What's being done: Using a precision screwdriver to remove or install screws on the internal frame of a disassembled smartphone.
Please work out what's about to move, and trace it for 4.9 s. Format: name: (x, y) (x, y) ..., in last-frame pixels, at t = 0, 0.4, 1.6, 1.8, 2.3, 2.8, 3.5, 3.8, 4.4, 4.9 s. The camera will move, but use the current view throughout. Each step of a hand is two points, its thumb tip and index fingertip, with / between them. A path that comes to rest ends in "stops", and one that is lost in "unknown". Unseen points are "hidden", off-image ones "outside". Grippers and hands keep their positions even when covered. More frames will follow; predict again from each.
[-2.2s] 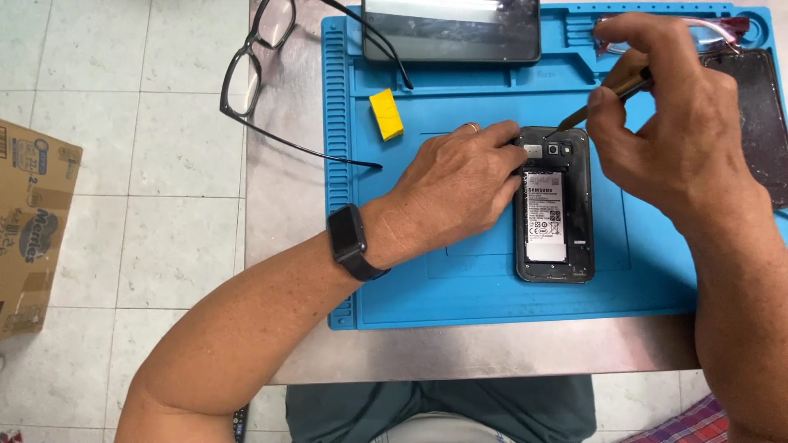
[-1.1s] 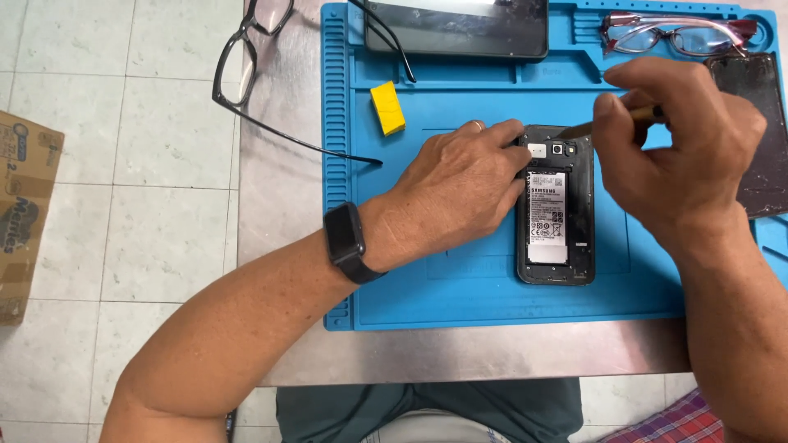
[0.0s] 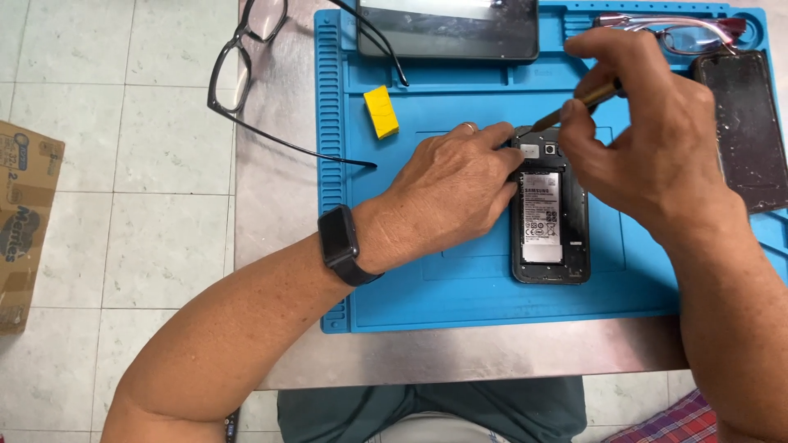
gold precision screwdriver: (571, 108) (567, 112) (575, 98) (577, 100) (571, 96) (599, 94) (596, 112) (596, 110) (567, 116) (552, 120)
left hand: (509, 178)/(501, 177) (512, 179)/(507, 173) (506, 234)/(508, 198) (509, 236)/(507, 198) (506, 235)/(507, 203) (494, 216)/(504, 205) (494, 195)/(503, 191) (500, 193)/(502, 190) (501, 152)/(515, 117) (481, 166)/(489, 158)
right hand: (577, 105)/(577, 47) (565, 103)/(569, 57) (559, 95)/(574, 32) (558, 97)/(570, 39) (555, 95)/(566, 30) (599, 79)/(614, 33) (603, 89)/(605, 53) (598, 90)/(601, 53) (575, 83)/(562, 56) (559, 94)/(519, 52)

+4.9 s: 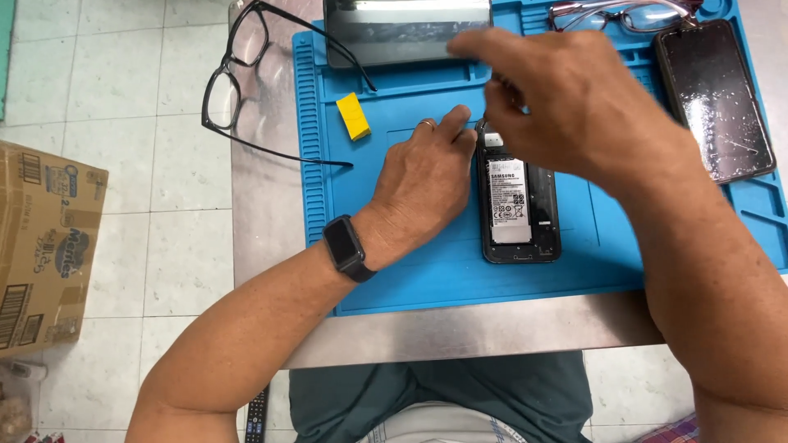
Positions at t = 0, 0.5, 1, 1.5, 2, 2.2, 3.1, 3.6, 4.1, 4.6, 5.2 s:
gold precision screwdriver: (496, 105) (487, 102) (510, 86) (506, 106) hidden hidden hidden hidden hidden hidden (518, 99)
left hand: (453, 157)/(460, 148) (452, 159)/(461, 151) (448, 158)/(461, 151) (452, 166)/(467, 146) (465, 167)/(471, 154) (460, 169)/(468, 157) (461, 170)/(466, 158) (462, 171)/(465, 165) (458, 172)/(461, 174) (462, 170)/(471, 154) (443, 169)/(458, 175)
right hand: (499, 81)/(456, 47) (490, 88)/(454, 46) (503, 51)/(494, 36) (500, 91)/(468, 51) (499, 93)/(466, 52) (501, 90)/(471, 58) (493, 102)/(483, 57) (509, 88)/(486, 53) (497, 109)/(467, 51) (510, 111)/(492, 49) (522, 97)/(500, 44)

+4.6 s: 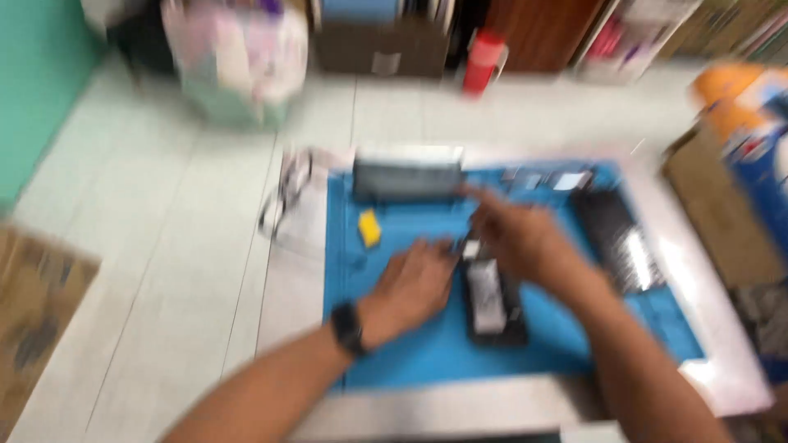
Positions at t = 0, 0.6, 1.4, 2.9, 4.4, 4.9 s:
gold precision screwdriver: hidden (489, 221) (492, 223) (510, 218) (494, 220) (494, 216)
left hand: (450, 270)/(457, 258) (436, 269)/(447, 273) (444, 268)/(451, 269) (453, 276)/(462, 272) (447, 271)/(453, 270) (446, 273)/(452, 269)
right hand: (484, 229)/(469, 190) (491, 220)/(475, 188) (484, 217)/(480, 190) (500, 219)/(499, 207) (483, 218)/(479, 184) (472, 218)/(479, 184)

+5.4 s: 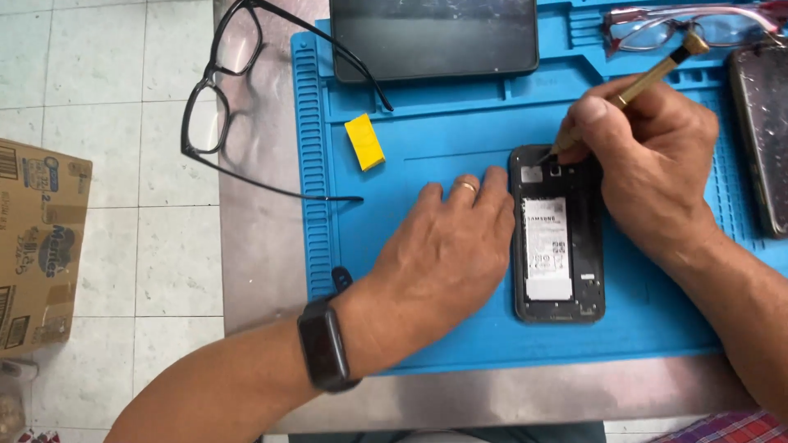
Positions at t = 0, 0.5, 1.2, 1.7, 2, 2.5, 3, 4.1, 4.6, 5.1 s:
gold precision screwdriver: (622, 100) (615, 113) (617, 115) (760, 127) (714, 155) (655, 186) (671, 205) (672, 233) (643, 243) (652, 227)
left hand: (493, 216)/(500, 203) (498, 218)/(506, 189) (490, 221)/(505, 190) (481, 205)/(494, 199) (486, 207)/(485, 205) (503, 245)/(484, 206) (496, 247)/(483, 211) (490, 239)/(481, 212) stops
right hand: (585, 97)/(574, 123) (564, 112)/(568, 126) (569, 120)/(567, 139) outside/(775, 99) (724, 121)/(691, 158) (689, 138)/(648, 172) (690, 173)/(667, 186) (675, 211)/(667, 208) (600, 237)/(640, 239) (615, 220)/(631, 215)

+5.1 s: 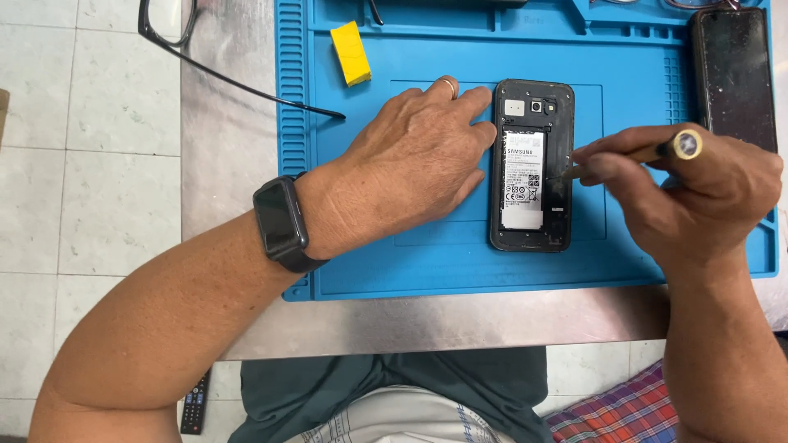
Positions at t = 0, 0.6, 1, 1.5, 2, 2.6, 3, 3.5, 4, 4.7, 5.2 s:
gold precision screwdriver: (628, 158) (663, 130) (662, 131) (655, 138) (673, 110) (650, 112) (648, 106) (630, 95) (683, 58) (672, 65) (653, 55)
left hand: (476, 174)/(470, 146) (520, 241)/(484, 153) (509, 235)/(487, 150) (506, 234)/(494, 147) (508, 233)/(485, 156) (508, 232)/(486, 156) (507, 231)/(490, 152) (504, 235)/(498, 151) stops
right hand: (596, 150)/(610, 149) (681, 99)/(657, 113) (666, 108)/(648, 118) (616, 136)/(633, 134) (662, 92)/(653, 94) (635, 101)/(631, 101) (634, 108)/(624, 89) (590, 95)/(597, 96) (667, 40)/(651, 57) (652, 59)/(640, 50) (626, 47)/(604, 74)

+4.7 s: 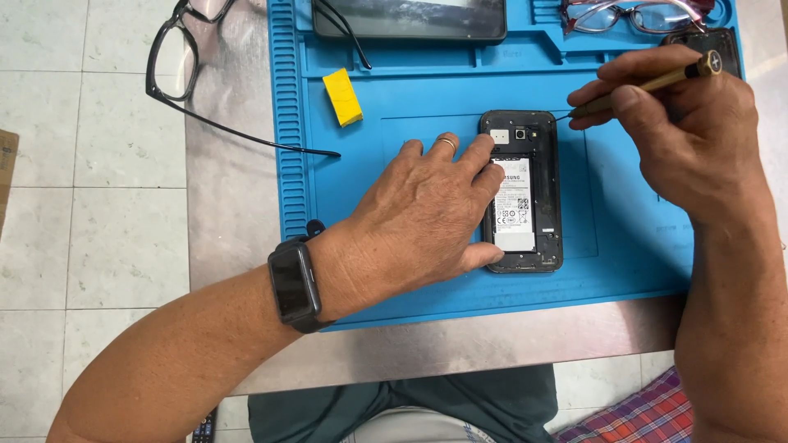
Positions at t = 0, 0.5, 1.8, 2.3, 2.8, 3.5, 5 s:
gold precision screwdriver: (638, 91) (620, 83) (575, 79) (554, 82) (563, 88) (551, 112) (528, 112)
left hand: (494, 255)/(483, 175) (494, 256)/(484, 177) (496, 254)/(480, 175) (496, 252)/(477, 181) (501, 253)/(490, 183) (480, 249)/(496, 198) (443, 252)/(476, 226)
right hand: (619, 86)/(607, 78) (594, 77)/(577, 101) (559, 75)/(542, 84) (536, 75)/(526, 101) (544, 74)/(531, 89) (531, 96)/(518, 124) (495, 111)/(520, 134)

